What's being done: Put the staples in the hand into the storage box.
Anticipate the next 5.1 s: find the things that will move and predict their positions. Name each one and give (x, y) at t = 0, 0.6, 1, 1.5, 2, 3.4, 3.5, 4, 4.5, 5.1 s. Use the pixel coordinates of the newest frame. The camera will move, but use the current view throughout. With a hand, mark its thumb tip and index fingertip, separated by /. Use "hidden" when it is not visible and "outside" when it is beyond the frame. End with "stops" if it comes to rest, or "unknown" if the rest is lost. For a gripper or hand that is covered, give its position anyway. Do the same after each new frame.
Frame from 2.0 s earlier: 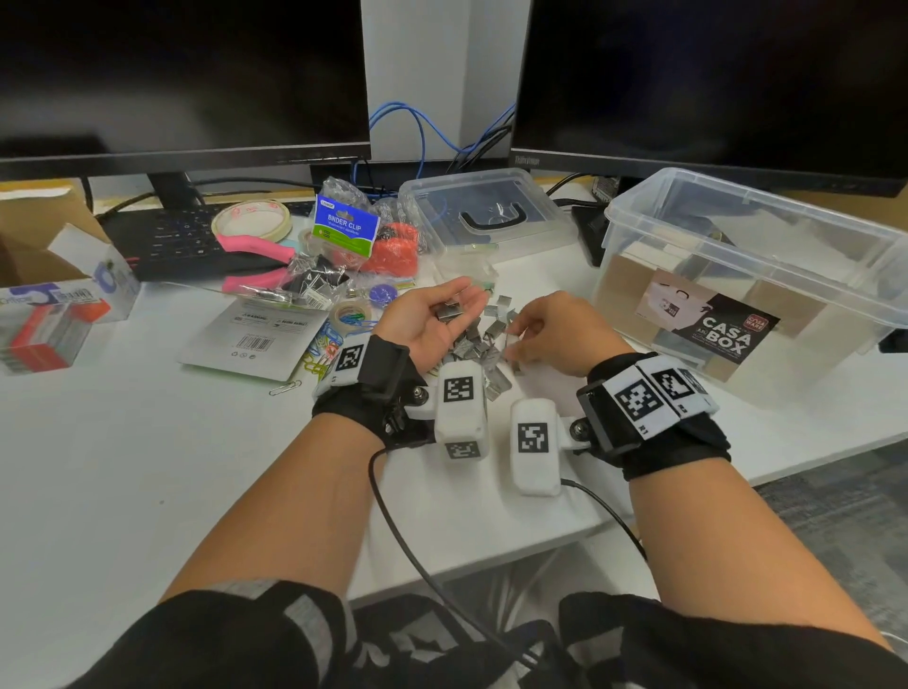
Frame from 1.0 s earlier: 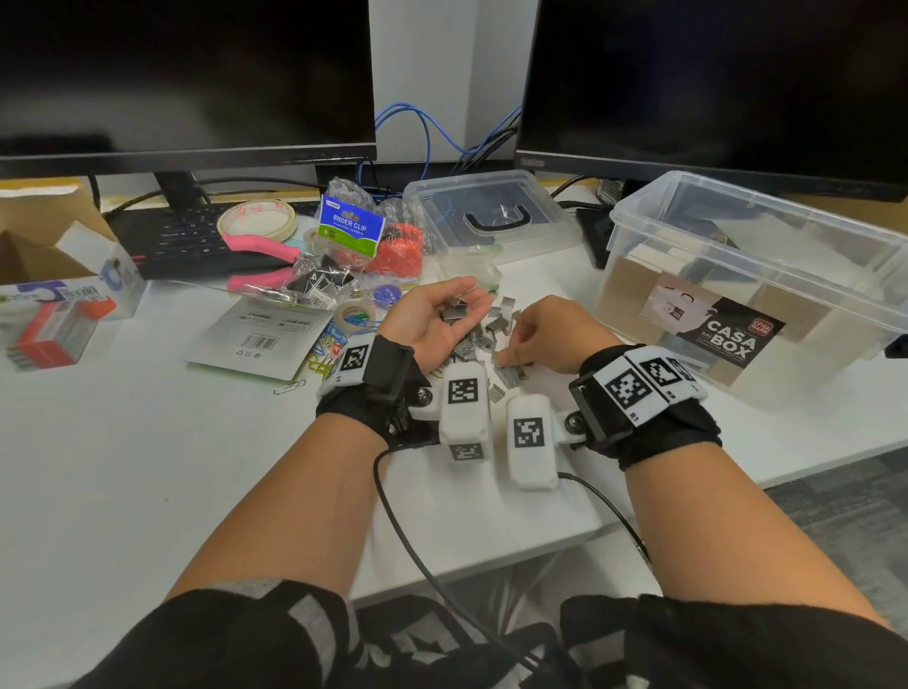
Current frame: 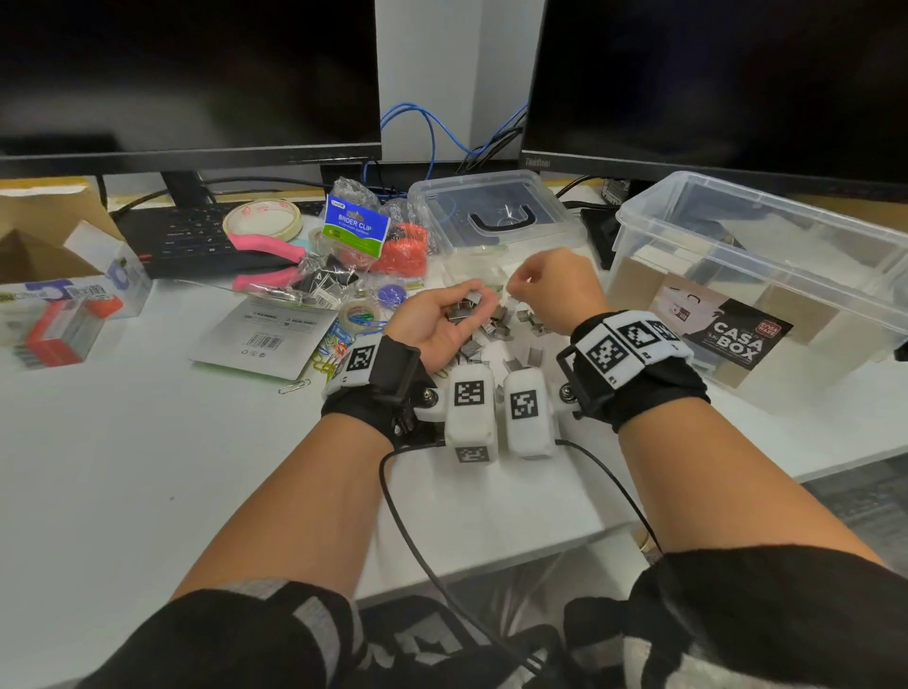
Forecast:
bunch of silver staple strips: (461, 308) (453, 304) (449, 302) (437, 298) (462, 301) (632, 207) (689, 207) hidden hidden hidden
left hand: (470, 292)/(484, 286) (462, 290)/(469, 279) (457, 279)/(463, 278) (437, 273)/(446, 276) (448, 270)/(463, 275) (645, 191)/(660, 197) (702, 197)/(719, 200) (732, 286)/(722, 278) (749, 267)/(728, 256) (702, 186)/(703, 183)
right hand: (508, 278)/(509, 282) (491, 338)/(494, 298) (496, 335)/(497, 305) (494, 317)/(499, 315) (487, 282)/(485, 274) (776, 163)/(753, 164) (856, 174)/(826, 177) (889, 239)/(859, 230) (892, 235)/(861, 229) (767, 196)/(750, 196)

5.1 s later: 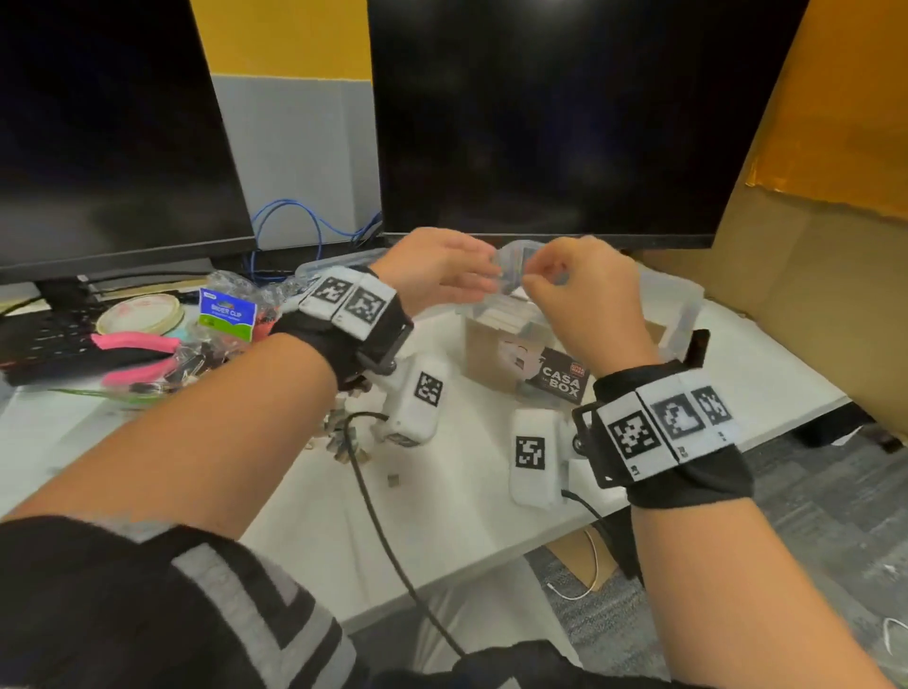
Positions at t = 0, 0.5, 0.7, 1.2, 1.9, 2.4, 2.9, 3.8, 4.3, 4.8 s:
bunch of silver staple strips: hidden hidden hidden hidden (304, 387) (286, 389) (305, 388) (287, 387) (275, 385) (278, 387)
left hand: (491, 260)/(499, 256) (299, 364)/(315, 355) (305, 360)/(320, 355) (311, 361)/(326, 356) (297, 348)/(328, 363) (293, 361)/(307, 365) (301, 347)/(322, 352) (296, 352)/(301, 357) (284, 360)/(285, 355) (287, 363)/(287, 359)
right hand: (532, 266)/(527, 265) (373, 488)/(369, 407) (370, 453)/(367, 408) (362, 434)/(361, 414) (325, 346)/(331, 347) (340, 428)/(335, 411) (300, 366)/(309, 340) (351, 396)/(348, 392) (319, 380)/(318, 371) (325, 433)/(321, 421)

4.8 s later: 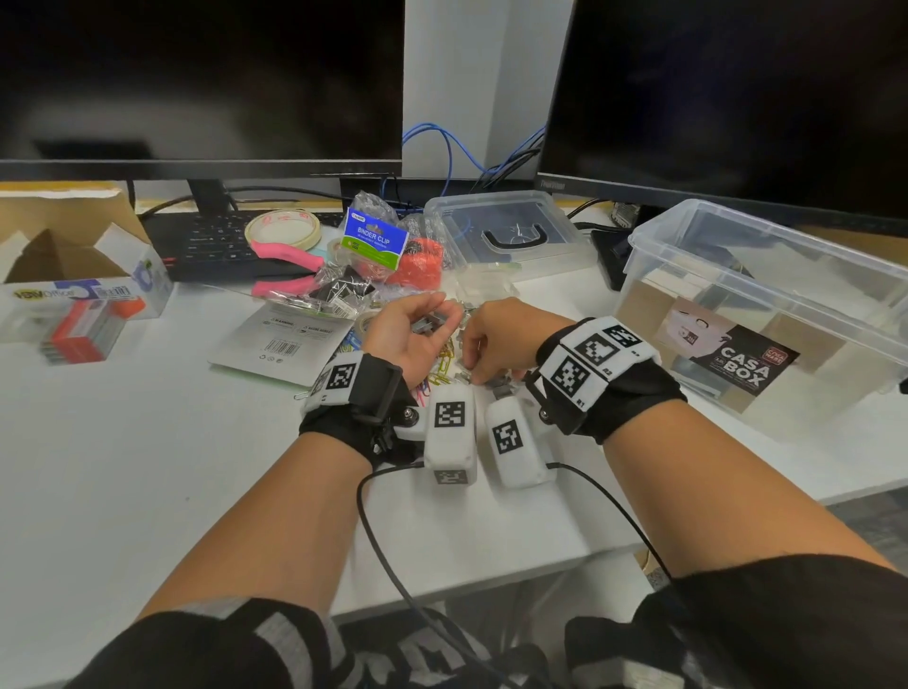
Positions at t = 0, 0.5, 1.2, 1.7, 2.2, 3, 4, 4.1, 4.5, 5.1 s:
left hand: (437, 299)/(441, 295) (445, 295)/(450, 295) (433, 302)/(439, 293) (433, 299)/(443, 296) (445, 305)/(451, 299) (445, 307)/(448, 298) (448, 303)/(459, 305) stops
right hand: (474, 377)/(466, 364) (461, 301)/(472, 304) (460, 375)/(457, 351) (482, 347)/(473, 349) (478, 304)/(475, 308) (471, 365)/(459, 354) (488, 292)/(475, 291) (499, 329)/(493, 325) (482, 388)/(488, 338) (494, 378)/(474, 365)

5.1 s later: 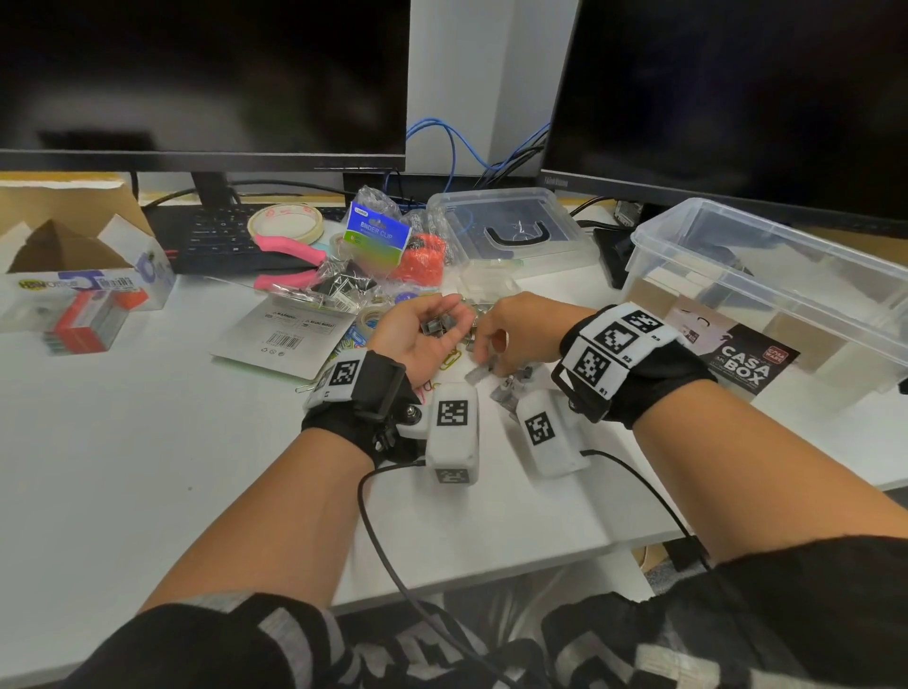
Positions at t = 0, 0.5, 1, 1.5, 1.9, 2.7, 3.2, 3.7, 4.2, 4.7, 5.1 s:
bunch of silver staple strips: (438, 324) (439, 326) (459, 335) (454, 326) (451, 325) (451, 323) (455, 326) (435, 318) stops
yellow paper clip: hidden hidden hidden hidden hidden hidden hidden (453, 363) (464, 370) (449, 311) (438, 330)
left hand: (444, 299)/(456, 299) (446, 301)/(460, 302) (451, 282)/(485, 312) (453, 303)/(475, 315) (454, 303)/(472, 313) (453, 300)/(469, 304) (460, 300)/(478, 305) (440, 293)/(459, 297) (439, 294)/(454, 294) (447, 294)/(469, 298) (447, 291)/(460, 295)
right hand: (495, 374)/(475, 361) (494, 364)/(495, 363) (476, 290)/(471, 299) (502, 363)/(493, 324) (489, 394)/(493, 373) (520, 372)/(503, 369) (514, 329)/(496, 330) (492, 358)/(472, 346) (490, 361)/(475, 367) (470, 303)/(460, 302) (467, 292)/(454, 287)

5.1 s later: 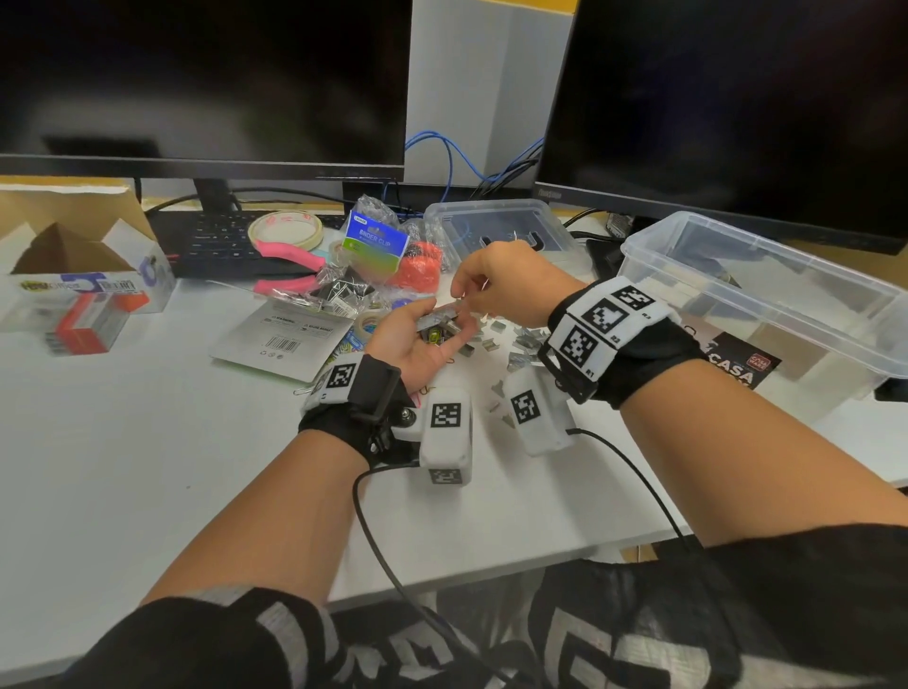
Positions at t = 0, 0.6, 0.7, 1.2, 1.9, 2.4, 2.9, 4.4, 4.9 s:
bunch of silver staple strips: (438, 325) (430, 336) (426, 332) (434, 327) (435, 323) (448, 331) (445, 330) (446, 331) (461, 334)
yellow paper clip: (434, 335) (432, 321) (432, 318) (430, 304) hidden hidden hidden hidden hidden
left hand: (444, 298)/(456, 301) (440, 307)/(460, 306) (435, 305)/(457, 304) (430, 298)/(448, 296) (432, 296)/(451, 297) (447, 303)/(471, 306) (447, 305)/(470, 311) (448, 303)/(468, 308) (467, 295)/(481, 305)
right hand: (463, 299)/(451, 293) (428, 346)/(426, 333) (428, 343)/(426, 334) (425, 281)/(429, 289) (497, 413)/(492, 395) (495, 336)/(491, 348) (495, 350)/(514, 352) (510, 353)/(501, 351) (521, 281)/(506, 269)

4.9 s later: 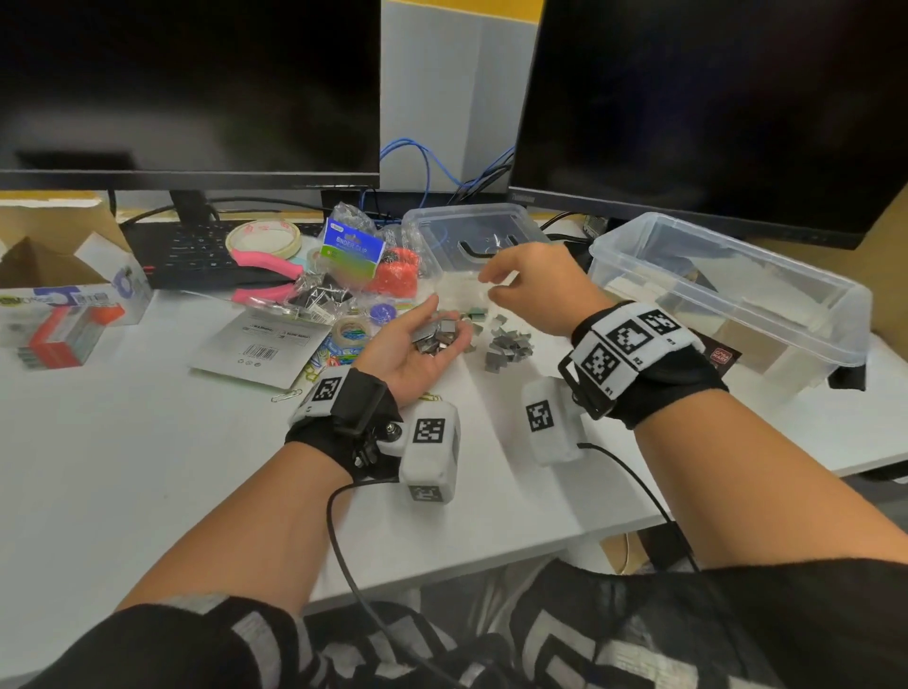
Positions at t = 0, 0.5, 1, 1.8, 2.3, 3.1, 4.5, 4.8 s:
bunch of silver staple strips: (437, 337) (592, 280) hidden hidden hidden hidden hidden hidden
left hand: (441, 299)/(455, 308) (617, 261)/(629, 265) (768, 293)/(743, 298) (731, 303)/(715, 308) (710, 254)/(742, 243) (428, 313)/(433, 292) (409, 306)/(411, 280) (411, 306)/(413, 285)
right hand: (493, 284)/(479, 272) (777, 259)/(756, 262) (796, 295)/(771, 294) (787, 296)/(774, 300) (783, 273)/(760, 262) (511, 306)/(501, 309) (457, 313)/(449, 254) (451, 315)/(425, 274)

